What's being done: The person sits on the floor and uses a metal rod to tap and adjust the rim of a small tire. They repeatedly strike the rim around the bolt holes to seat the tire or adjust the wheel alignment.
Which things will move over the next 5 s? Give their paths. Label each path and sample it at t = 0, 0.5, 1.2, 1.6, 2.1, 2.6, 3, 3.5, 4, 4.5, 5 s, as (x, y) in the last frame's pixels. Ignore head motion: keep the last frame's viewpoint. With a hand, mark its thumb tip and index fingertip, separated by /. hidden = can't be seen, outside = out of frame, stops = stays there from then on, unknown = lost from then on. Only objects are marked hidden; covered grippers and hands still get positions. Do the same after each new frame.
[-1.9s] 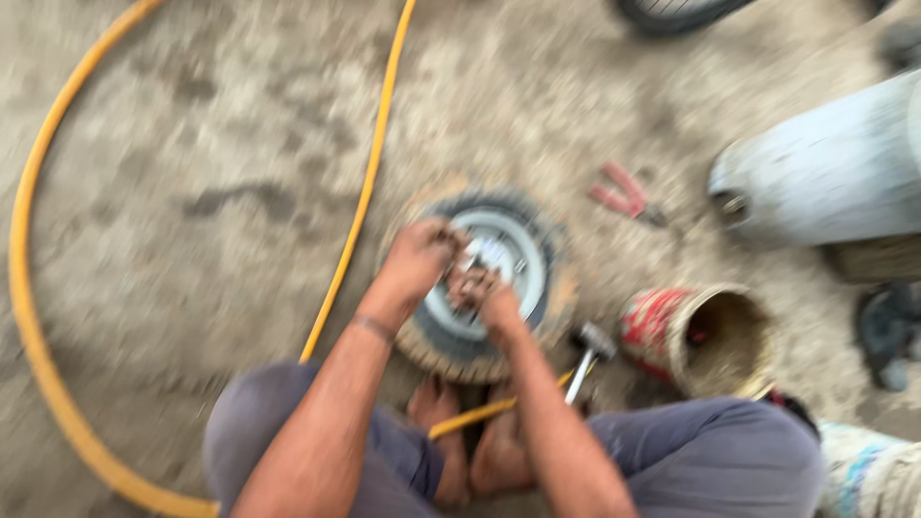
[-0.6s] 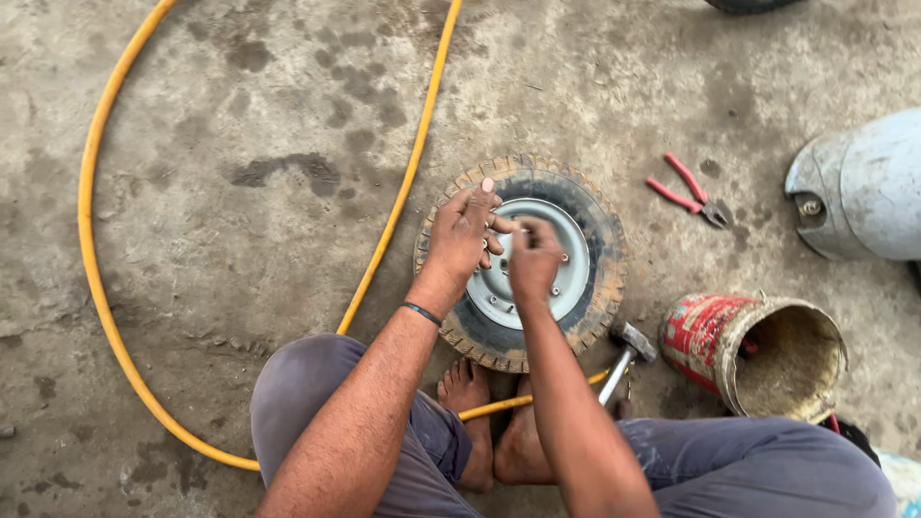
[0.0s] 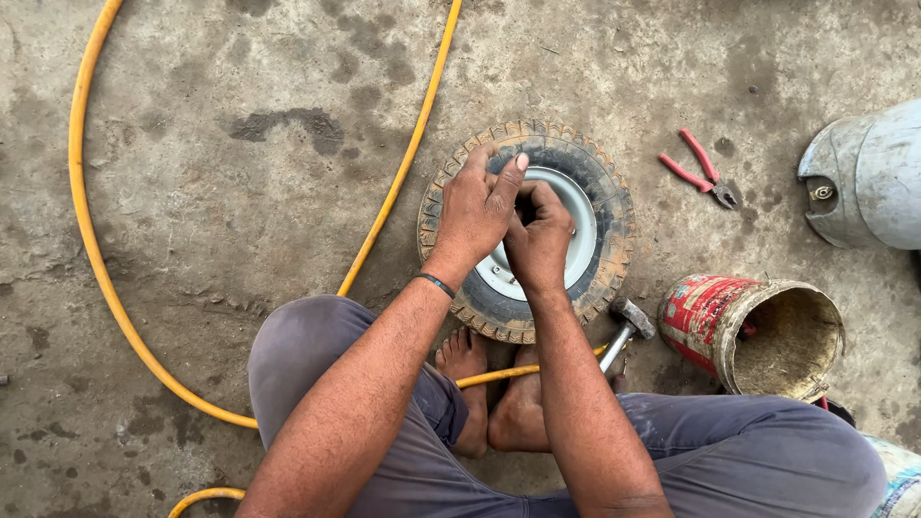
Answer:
left hand: (521, 162)/(497, 155) (519, 150)/(515, 178) (522, 155)/(514, 186) (524, 154)/(516, 185) (526, 161)/(519, 190) (524, 176)/(517, 190) (523, 188)/(513, 202) (512, 195)/(510, 203) (520, 199)/(518, 202) (519, 202)/(519, 207) (514, 212)/(517, 210)
right hand: (499, 196)/(507, 198) (522, 210)/(523, 203) (497, 209)/(500, 205) (495, 209)/(500, 204) (498, 212)/(501, 212) (540, 232)/(540, 225) (535, 197)/(538, 199) (521, 196)/(527, 196) (522, 194)/(529, 192) (514, 192)/(520, 197) (514, 197)/(521, 195)

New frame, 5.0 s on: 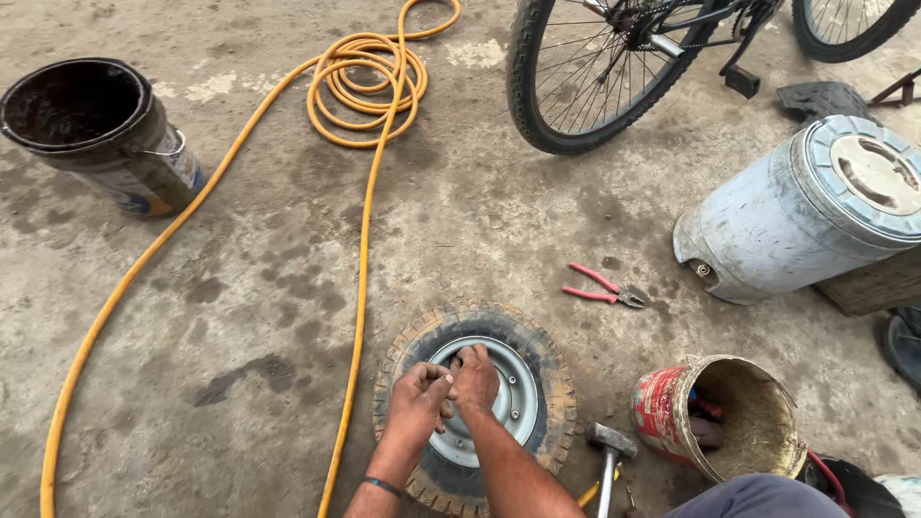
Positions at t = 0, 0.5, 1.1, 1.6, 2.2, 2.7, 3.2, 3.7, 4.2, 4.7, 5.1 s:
left hand: (444, 386)/(447, 382) (415, 384)/(419, 364) (424, 372)/(425, 384) (445, 376)/(434, 375) (449, 371)/(442, 373) (451, 378)/(453, 376) (456, 369)/(458, 366) (443, 372)/(450, 364) (446, 368)/(448, 363) (448, 372)/(446, 368) (447, 376)/(442, 373)
right hand: (453, 365)/(459, 362) (432, 397)/(425, 385) (480, 378)/(480, 382) (454, 369)/(462, 363) (459, 360)/(465, 356) (464, 362)/(471, 351) (476, 402)/(482, 413) (505, 365)/(499, 357) (494, 350)/(490, 344) (486, 354)/(486, 350) (518, 368)/(514, 354)

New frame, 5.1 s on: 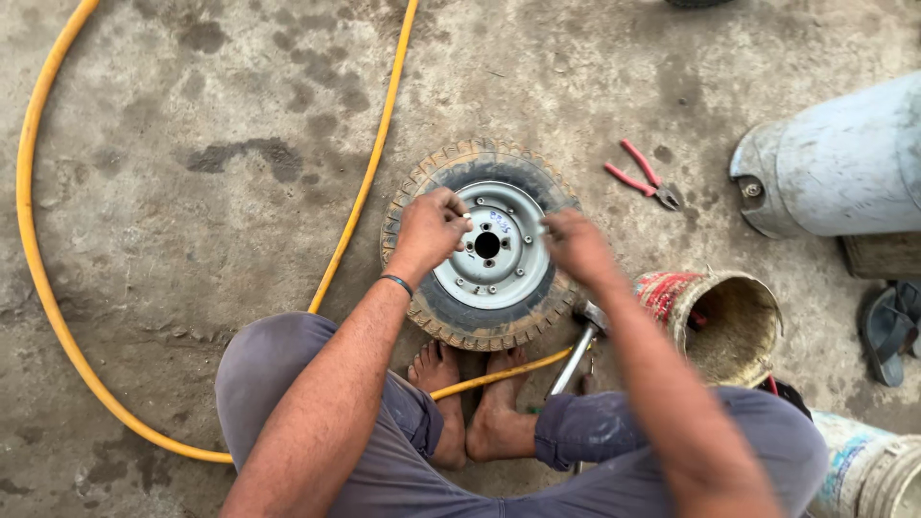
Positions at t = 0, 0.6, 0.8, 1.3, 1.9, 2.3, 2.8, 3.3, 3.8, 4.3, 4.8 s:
left hand: (468, 222)/(463, 217) (493, 217)/(494, 213) (491, 209)/(487, 209) (501, 211)/(488, 206) (496, 206)/(486, 203) (497, 209)/(489, 200) (495, 210)/(487, 201) (492, 212)/(485, 206) (478, 244)/(478, 238) (421, 369)/(416, 364) (476, 371)/(471, 359)
right hand: (543, 238)/(542, 222) (764, 192)/(779, 158) (726, 179)/(745, 148) (761, 177)/(774, 148) (741, 176)/(757, 145) (737, 176)/(751, 136) (739, 169)/(754, 134) (737, 175)/(753, 139) (779, 221)/(814, 181) (580, 435)/(580, 425) (582, 478)/(593, 484)

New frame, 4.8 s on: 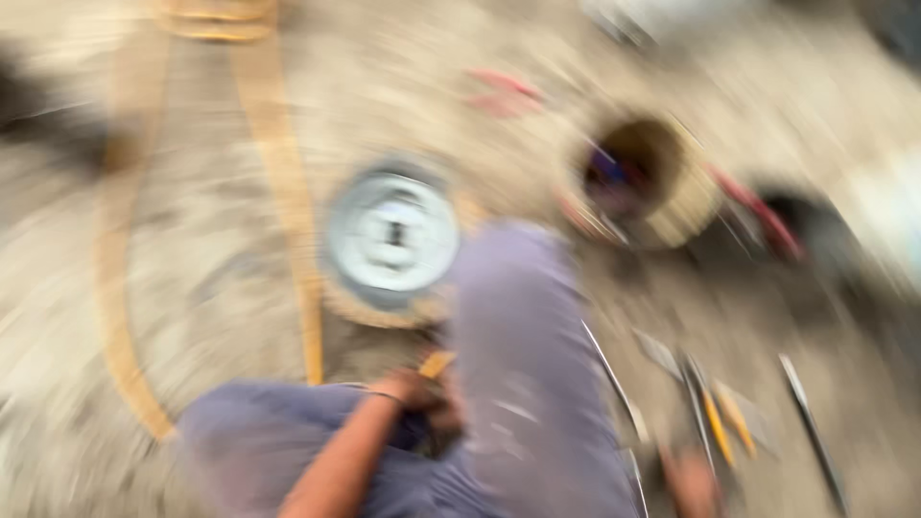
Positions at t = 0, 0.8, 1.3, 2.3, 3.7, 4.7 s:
metal T-handle socket wrench: hidden hidden hidden (353, 297) (348, 277) (325, 320)
left hand: (437, 355)/(433, 348) (515, 367)/(510, 354) (433, 336)/(426, 323) (309, 320)/(302, 314) (315, 323)/(311, 318) (298, 295)/(252, 266)
right hand: (645, 402)/(670, 404) (522, 246)/(522, 253) (512, 223)/(509, 246) (305, 294)/(326, 318) (306, 252)/(332, 276) (356, 322)/(363, 290)

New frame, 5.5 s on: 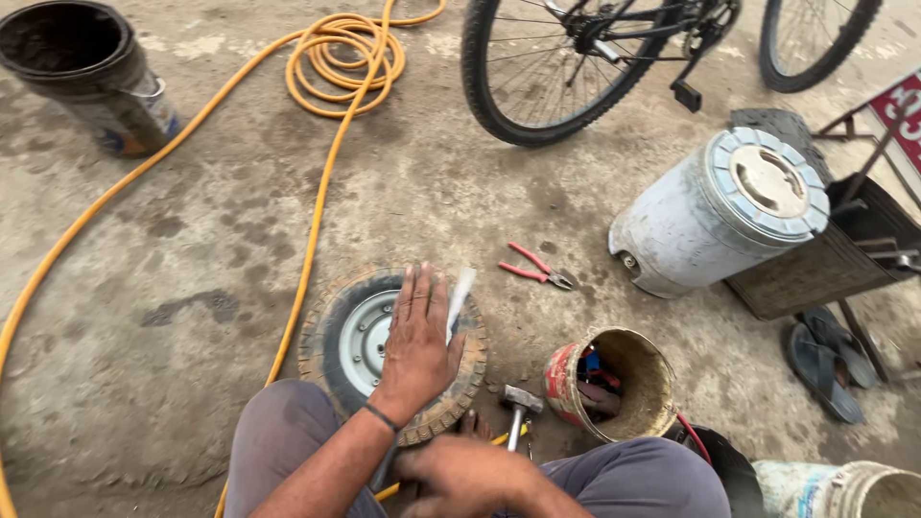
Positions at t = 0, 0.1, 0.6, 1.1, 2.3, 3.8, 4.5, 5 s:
metal T-handle socket wrench: (443, 334) (457, 345) (478, 362) (467, 316) (473, 353) (392, 386) (369, 390) (458, 323)
left hand: (464, 339)/(461, 293) (464, 349)/(466, 313) (481, 359)/(489, 314) (473, 325)/(464, 293) (475, 359)/(471, 342) (458, 366)/(448, 364) (334, 354)/(334, 356) (329, 362)/(322, 360)
right hand: (424, 512)/(415, 480) (447, 464)/(444, 432) (462, 474)/(463, 456) (443, 483)/(434, 466) (459, 425)/(463, 401) (447, 427)/(470, 423) (389, 424)/(393, 390) (455, 336)/(465, 325)

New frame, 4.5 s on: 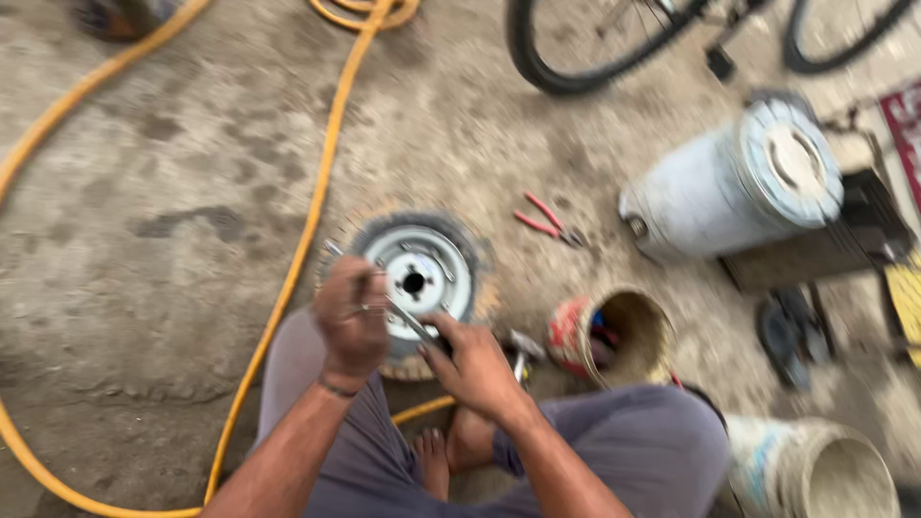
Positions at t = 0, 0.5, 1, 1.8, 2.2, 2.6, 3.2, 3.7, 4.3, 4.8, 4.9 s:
metal T-handle socket wrench: (409, 319) (496, 259) (521, 226) (510, 288) (531, 219) (498, 248) (541, 232) (519, 226) (501, 284) (493, 269) (475, 254)
left hand: (379, 280)/(377, 283) (352, 290)/(344, 287) (436, 252)/(423, 232) (523, 203)/(500, 146) (518, 246)/(530, 238) (504, 242)/(491, 221) (557, 257)/(556, 200) (523, 236)/(505, 230) (546, 187)/(561, 173) (389, 340)/(393, 312) (393, 354)/(402, 321)
right hand: (425, 353)/(427, 321) (493, 272)/(502, 262) (501, 249)/(513, 246) (509, 326)/(530, 324) (570, 259)/(577, 222) (528, 258)/(552, 222) (415, 314)/(418, 304) (542, 235)/(560, 196) (488, 295)/(483, 314) (486, 266)/(476, 253) (474, 257)/(484, 257)

